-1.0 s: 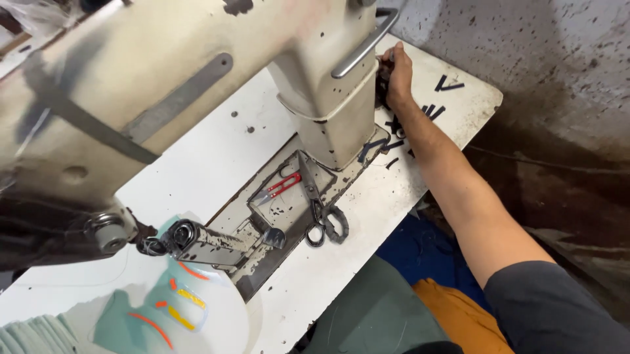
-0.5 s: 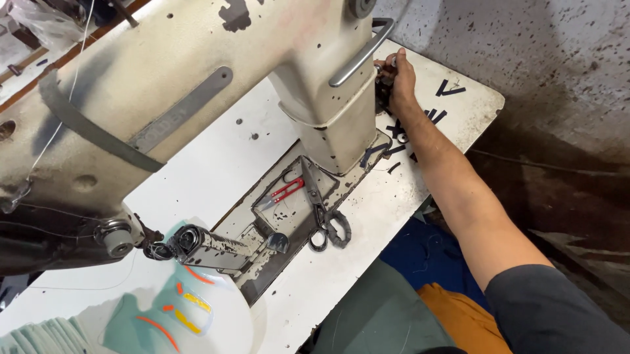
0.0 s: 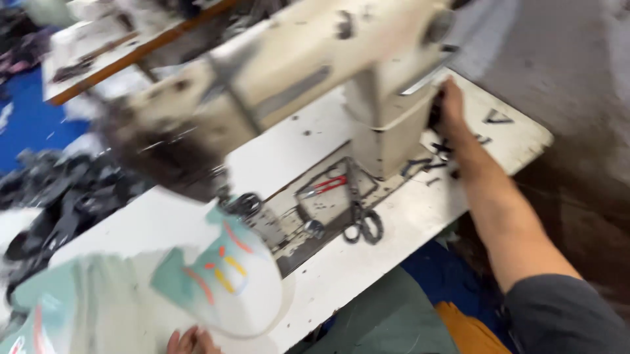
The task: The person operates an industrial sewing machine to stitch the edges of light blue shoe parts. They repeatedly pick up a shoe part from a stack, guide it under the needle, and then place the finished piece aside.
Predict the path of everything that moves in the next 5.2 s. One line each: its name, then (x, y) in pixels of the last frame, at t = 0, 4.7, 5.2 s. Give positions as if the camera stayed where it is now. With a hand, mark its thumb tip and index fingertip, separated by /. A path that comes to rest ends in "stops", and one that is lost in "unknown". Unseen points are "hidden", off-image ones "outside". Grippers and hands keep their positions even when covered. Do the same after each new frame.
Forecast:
left hand: (203, 330)/(177, 334) (301, 319)/(300, 323) (307, 320)/(305, 323)

